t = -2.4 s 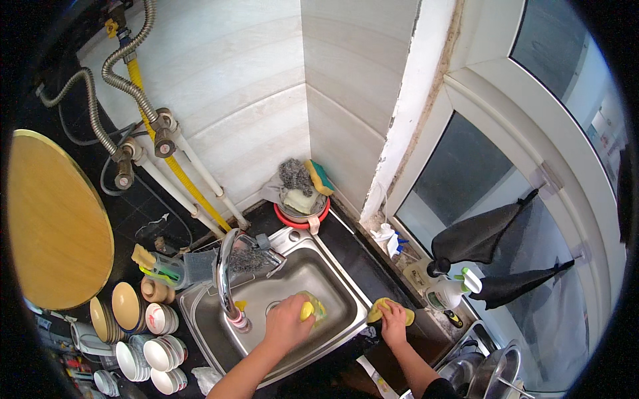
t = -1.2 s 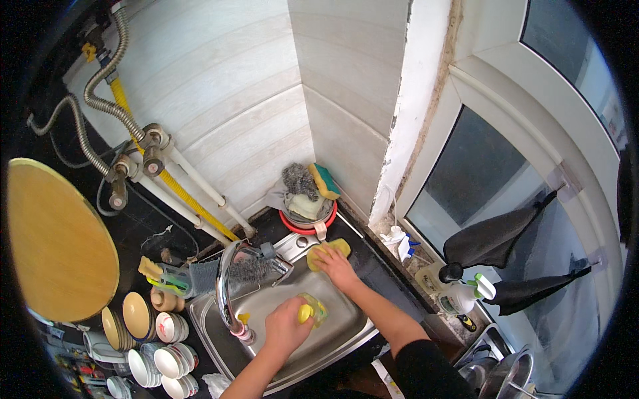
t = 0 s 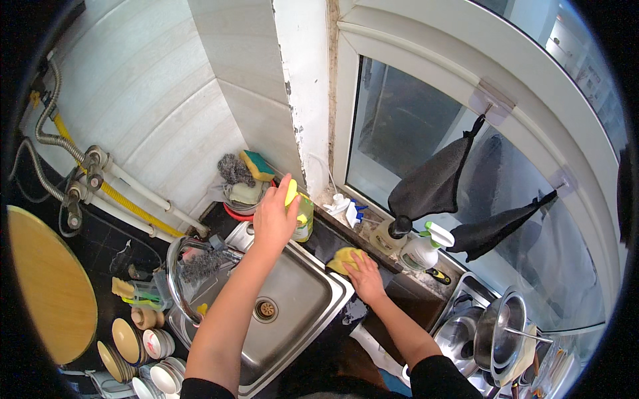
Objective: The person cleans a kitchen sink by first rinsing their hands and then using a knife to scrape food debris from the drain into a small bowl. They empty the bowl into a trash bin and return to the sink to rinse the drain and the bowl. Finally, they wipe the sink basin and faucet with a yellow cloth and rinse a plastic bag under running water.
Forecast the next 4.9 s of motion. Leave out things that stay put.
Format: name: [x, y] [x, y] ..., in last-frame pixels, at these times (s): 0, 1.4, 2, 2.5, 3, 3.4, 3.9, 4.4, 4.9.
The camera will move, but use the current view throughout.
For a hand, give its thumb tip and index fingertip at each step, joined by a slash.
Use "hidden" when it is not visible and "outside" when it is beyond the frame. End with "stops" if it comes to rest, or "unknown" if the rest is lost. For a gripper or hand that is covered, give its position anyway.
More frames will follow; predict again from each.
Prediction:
yellow and black cleaning cloth: [347, 260] [330, 293] [281, 344] [359, 284] [330, 318] [265, 377] [296, 361] [252, 377] [220, 364]
clear plastic bag: [215, 390] [215, 390] [215, 390] [215, 390] [215, 390] [220, 387] [227, 387] [224, 391] outside
left hand: [299, 201]/[286, 175] [240, 369]/[227, 356] [226, 390]/[212, 380] [233, 393]/[217, 384] [232, 398]/[216, 389] [233, 398]/[208, 388] [229, 393]/[217, 387] outside/[216, 396] outside
right hand: [356, 275]/[348, 264] [343, 300]/[337, 296] [296, 337]/[297, 332] [356, 287]/[360, 273] [315, 327]/[319, 314] [268, 378]/[263, 375] [296, 375]/[291, 365] [265, 397]/[251, 387] [220, 378]/[209, 363]

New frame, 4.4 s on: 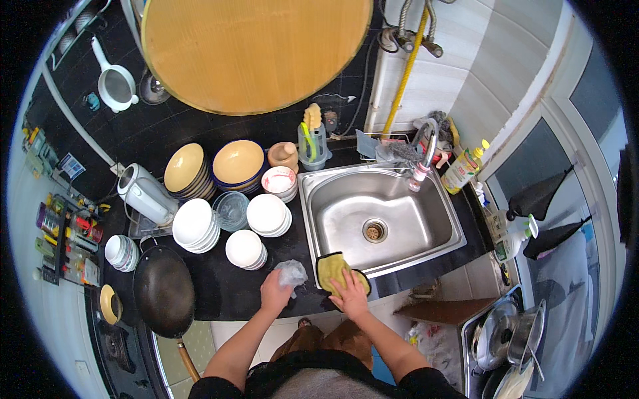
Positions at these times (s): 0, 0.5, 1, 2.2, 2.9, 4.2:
yellow and black cleaning cloth: [338, 272] [314, 246] [310, 263] [391, 265] [376, 255] [376, 255]
clear plastic bag: [291, 273] [251, 291] [223, 302] [297, 257] [363, 220] [383, 220]
left hand: [288, 285]/[281, 272] [251, 304]/[241, 290] [227, 314]/[215, 300] [290, 260]/[289, 248] [316, 222]/[326, 220] [320, 205]/[326, 209]
right hand: [330, 299]/[330, 281] [296, 259]/[302, 238] [291, 283]/[294, 264] [380, 272]/[382, 259] [410, 221]/[407, 217] [446, 211]/[442, 205]

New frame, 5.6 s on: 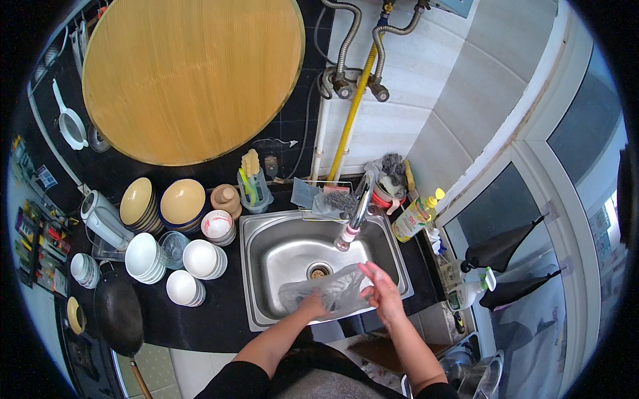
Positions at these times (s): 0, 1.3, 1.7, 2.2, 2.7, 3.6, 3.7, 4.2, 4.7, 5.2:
clear plastic bag: [326, 294] [326, 265] [339, 269] [327, 270] [320, 271] [325, 270] [323, 269] [316, 270] [331, 272] [312, 270]
left hand: [330, 310]/[315, 292] [296, 269]/[298, 271] [329, 259]/[328, 259] [317, 250]/[321, 254] [301, 253]/[314, 258] [330, 281]/[333, 278] [331, 286]/[333, 283] [310, 255]/[318, 260] [305, 249]/[313, 249] [292, 258]/[291, 262]
right hand: [378, 274]/[367, 265] [366, 228]/[362, 236] [350, 263]/[349, 264] [332, 264]/[330, 261] [320, 263]/[315, 262] [338, 266]/[329, 265] [333, 264]/[325, 262] [320, 260]/[317, 258] [350, 273]/[350, 274] [329, 265]/[328, 265]

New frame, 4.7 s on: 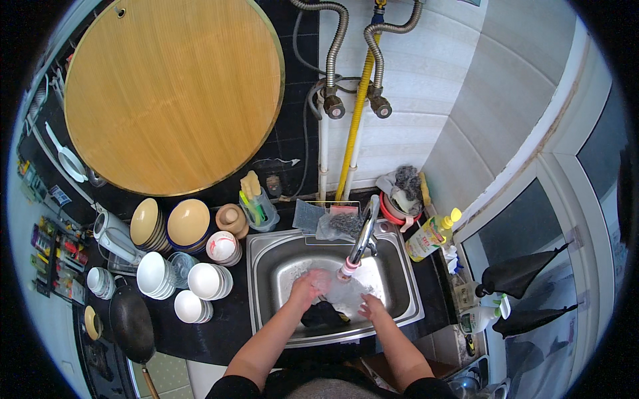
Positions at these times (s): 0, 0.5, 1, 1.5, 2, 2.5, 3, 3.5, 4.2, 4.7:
clear plastic bag: [340, 292] [320, 291] [321, 291] [333, 292] [322, 301] [330, 288] [337, 294] [321, 292] [332, 295] [333, 302]
left hand: [313, 271]/[321, 271] [300, 278]/[299, 282] [311, 279]/[316, 290] [327, 293]/[333, 283] [318, 307]/[324, 296] [324, 285]/[321, 290] [321, 284]/[330, 281] [298, 279]/[304, 274] [314, 278]/[320, 279] [328, 277]/[334, 283]
right hand: [362, 292]/[363, 292] [338, 286]/[338, 285] [327, 287]/[325, 283] [329, 314]/[324, 306] [336, 281]/[330, 276] [323, 291]/[320, 288] [351, 296]/[354, 293] [343, 287]/[342, 283] [328, 306]/[325, 300] [338, 285]/[336, 286]

